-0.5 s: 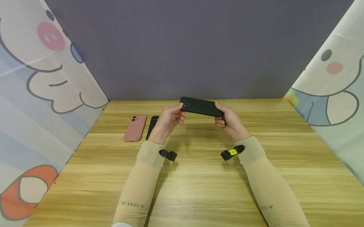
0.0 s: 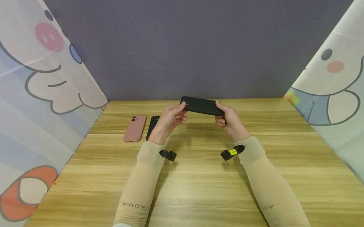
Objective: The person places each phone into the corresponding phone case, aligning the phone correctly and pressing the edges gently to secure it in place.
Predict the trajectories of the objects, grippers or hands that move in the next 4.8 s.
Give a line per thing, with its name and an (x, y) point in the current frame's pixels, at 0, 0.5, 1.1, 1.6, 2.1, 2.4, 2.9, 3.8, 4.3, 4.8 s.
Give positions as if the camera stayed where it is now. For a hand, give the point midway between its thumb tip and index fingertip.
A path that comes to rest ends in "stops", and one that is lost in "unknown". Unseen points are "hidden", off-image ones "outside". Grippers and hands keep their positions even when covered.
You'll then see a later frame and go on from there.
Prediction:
phone in a black case: (202, 106) (200, 106) (198, 105) (196, 106) (203, 113) (204, 115) (203, 111) (200, 115) (199, 114) (198, 116)
left hand: (185, 107) (185, 108) (192, 109) (190, 110) (188, 117) (187, 117) (194, 116) (188, 117) stops
right hand: (215, 103) (214, 104) (212, 103) (213, 105) (212, 108) (208, 109) (210, 108) (208, 111) (206, 113) (203, 116)

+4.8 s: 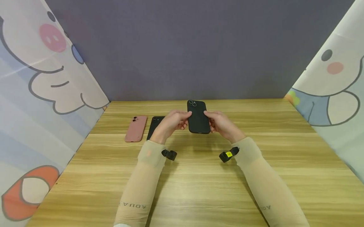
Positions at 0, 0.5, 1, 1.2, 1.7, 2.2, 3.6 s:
phone in a black case: (198, 117) (196, 121) (195, 124) (195, 125) (195, 128) (195, 129) hidden
left hand: (189, 117) (189, 122) (187, 126) (187, 127) (188, 130) (184, 132) unknown
right hand: (204, 117) (203, 121) (202, 125) (201, 126) (202, 128) (201, 131) unknown

